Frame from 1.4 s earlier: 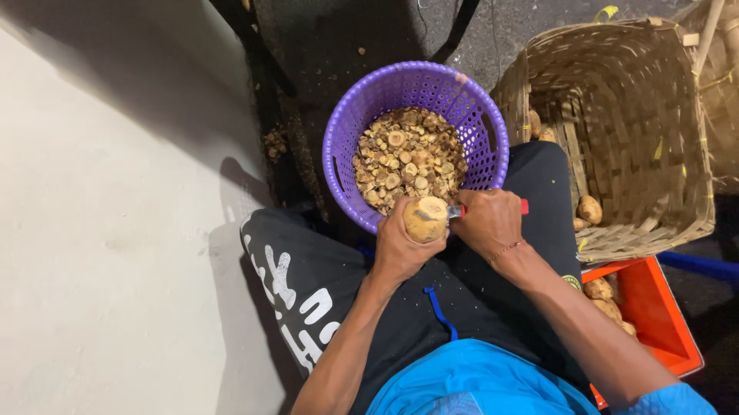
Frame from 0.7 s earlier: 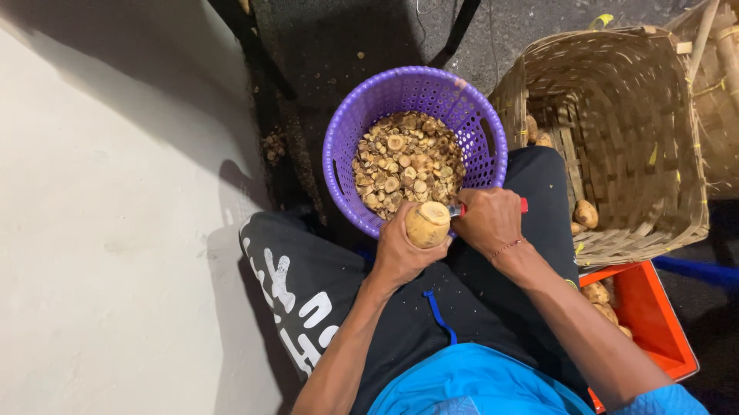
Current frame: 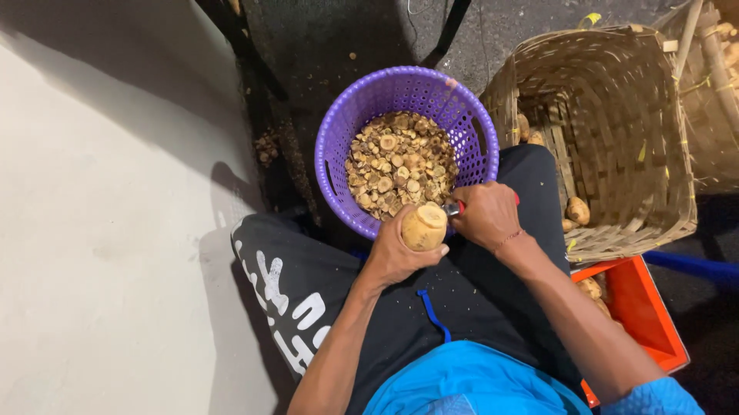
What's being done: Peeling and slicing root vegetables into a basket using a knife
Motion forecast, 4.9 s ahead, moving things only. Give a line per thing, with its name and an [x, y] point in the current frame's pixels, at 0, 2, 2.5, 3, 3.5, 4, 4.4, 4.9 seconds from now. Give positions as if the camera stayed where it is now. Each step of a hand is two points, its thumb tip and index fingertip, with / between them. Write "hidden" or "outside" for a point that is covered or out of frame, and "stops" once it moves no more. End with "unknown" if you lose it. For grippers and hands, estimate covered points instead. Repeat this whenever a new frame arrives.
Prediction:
red-handled utility knife: [462, 207] [501, 214] [500, 214] [486, 221] [493, 214] [489, 215] stops
thick tapered sweet potato: [424, 227] hidden [439, 231] [443, 232] [442, 208] [423, 206] [416, 208] [438, 220]
right hand: [457, 207]/[461, 210] [504, 196]/[492, 203] [489, 211]/[477, 216] [471, 212]/[450, 212] [481, 205]/[476, 200] [469, 211]/[462, 205] [459, 214]/[448, 205] [473, 206]/[458, 213]

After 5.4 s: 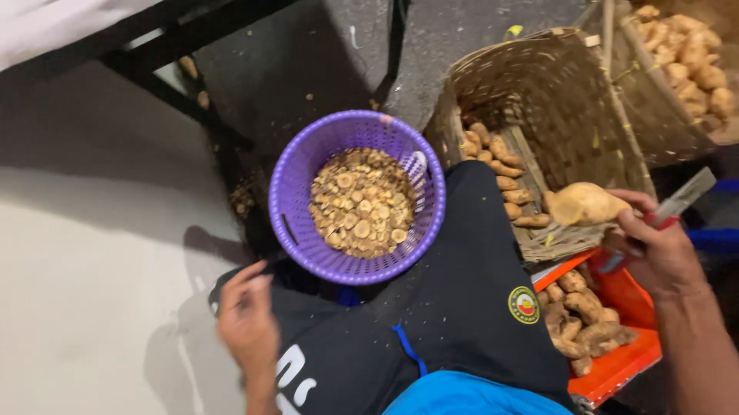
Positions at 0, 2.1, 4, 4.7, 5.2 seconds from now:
red-handled utility knife: [661, 218] [511, 240] [537, 147] [379, 204] [385, 180]
thick tapered sweet potato: [587, 205] [532, 317] hidden hidden hidden
long tan sweet potato: hidden hidden [499, 129] [342, 208] [356, 214]
left hand: [260, 281]/[271, 282] [529, 346]/[528, 335] [357, 263]/[365, 261] [349, 216]/[342, 196] [377, 228]/[351, 203]
right hand: [620, 215]/[608, 198] [512, 220]/[513, 222] [511, 154]/[521, 140] [345, 216]/[350, 195] [358, 186]/[370, 203]

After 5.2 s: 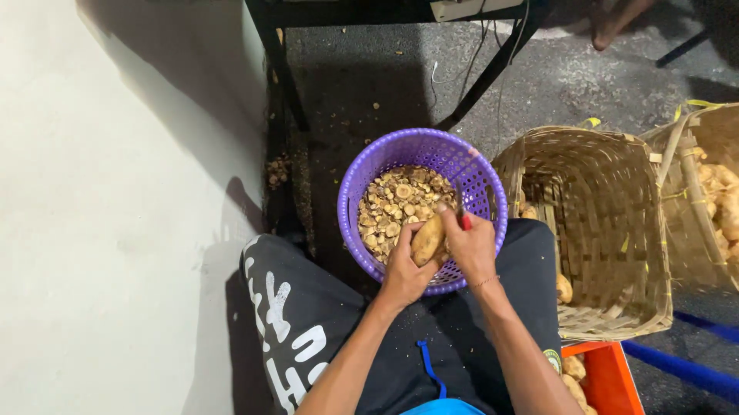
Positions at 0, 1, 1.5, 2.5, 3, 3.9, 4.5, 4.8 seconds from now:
red-handled utility knife: [465, 219] [493, 217] [472, 232] [512, 239] [489, 248] [469, 258] [474, 261] [478, 261]
long tan sweet potato: [428, 239] [451, 245] [430, 258] [431, 260] [436, 266] [437, 263] [443, 270] [444, 273]
left hand: [448, 259]/[429, 227] [445, 258]/[449, 234] [419, 231]/[435, 254] [426, 240]/[444, 245] [456, 270]/[446, 257] [463, 267]/[445, 269] [463, 280]/[451, 276] [463, 285]/[449, 271]
right hand: [438, 214]/[442, 233] [466, 206]/[465, 231] [434, 231]/[442, 238] [488, 224]/[490, 254] [473, 244]/[483, 259] [461, 255]/[467, 261] [463, 256]/[473, 260] [466, 259]/[475, 262]

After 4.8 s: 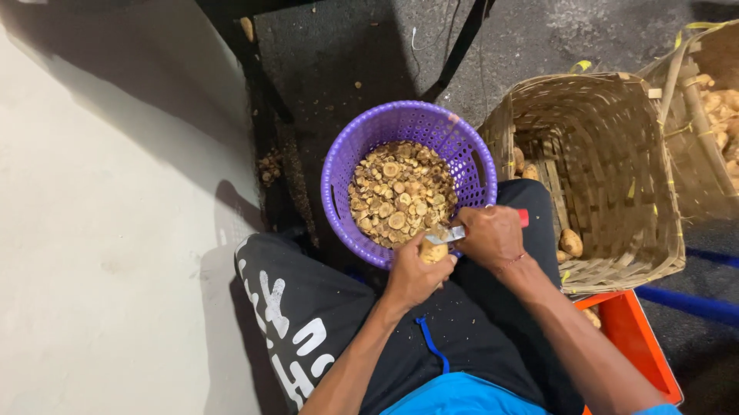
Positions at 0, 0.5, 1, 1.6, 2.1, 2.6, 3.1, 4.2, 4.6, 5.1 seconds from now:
red-handled utility knife: [471, 231] [469, 233] [471, 236] [468, 234] [500, 213] [463, 239] [466, 233] [481, 236] [464, 243] [463, 237]
right hand: [458, 230]/[469, 232] [459, 235]/[467, 237] [459, 239]/[471, 238] [463, 237]/[471, 240] [496, 224]/[501, 227] [451, 243]/[462, 239] [458, 229]/[468, 234] [471, 239]/[477, 237] [455, 242]/[465, 245] [455, 234]/[464, 238]

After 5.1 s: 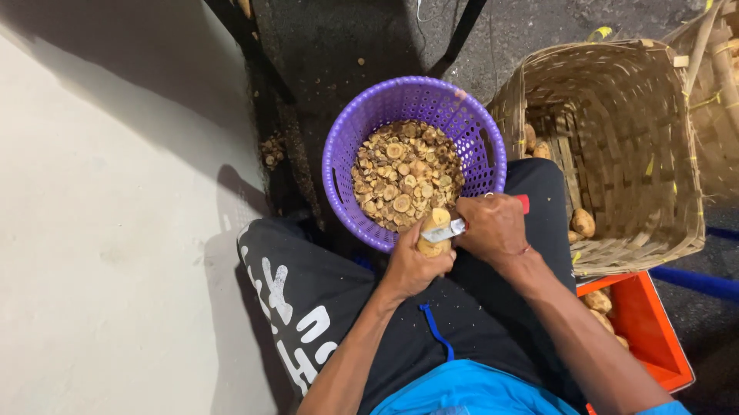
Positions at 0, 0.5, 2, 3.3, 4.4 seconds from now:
red-handled utility knife: [469, 224] [474, 224] [490, 209] [503, 200] [500, 201]
long tan sweet potato: [435, 234] [441, 239] [433, 244] [438, 244] [445, 248]
left hand: [453, 259]/[444, 241] [456, 260]/[448, 239] [453, 256]/[442, 230] [459, 266]/[446, 235] [465, 270]/[449, 232]
right hand: [460, 220]/[469, 224] [463, 219]/[473, 224] [485, 213]/[492, 218] [494, 208]/[506, 212] [492, 210]/[502, 211]

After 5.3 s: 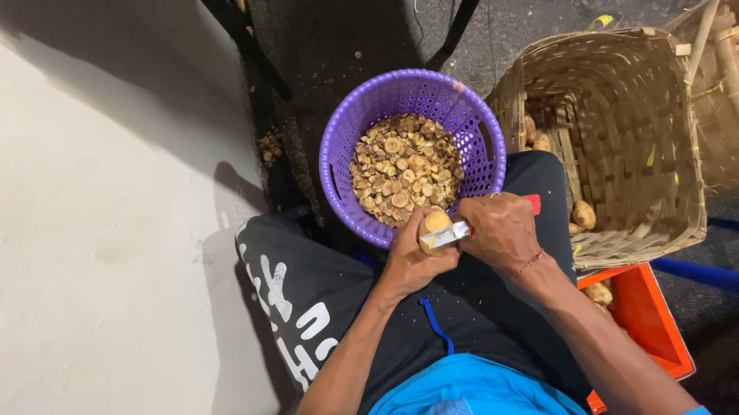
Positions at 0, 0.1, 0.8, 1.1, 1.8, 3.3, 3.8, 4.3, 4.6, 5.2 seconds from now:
red-handled utility knife: [475, 226] [478, 221] [476, 224] [472, 225] [473, 214] [505, 209] [503, 208] [474, 221] stops
long tan sweet potato: [435, 233] [437, 236] [429, 229] [432, 233] [436, 230] [414, 216] [423, 222] [422, 222] [428, 227] [431, 233]
left hand: [456, 256]/[446, 225] [458, 259]/[445, 228] [455, 248]/[443, 214] [452, 258]/[445, 220] [432, 227]/[425, 202] [440, 232]/[426, 204] [452, 243]/[430, 212] [450, 243]/[434, 216] [451, 254]/[447, 230] [451, 258]/[450, 232]
right hand: [465, 219]/[476, 227] [468, 217]/[480, 219] [468, 222]/[470, 223] [466, 218]/[469, 224] [438, 211]/[443, 222] [485, 200]/[504, 222] [486, 200]/[498, 214] [460, 218]/[471, 221] stops

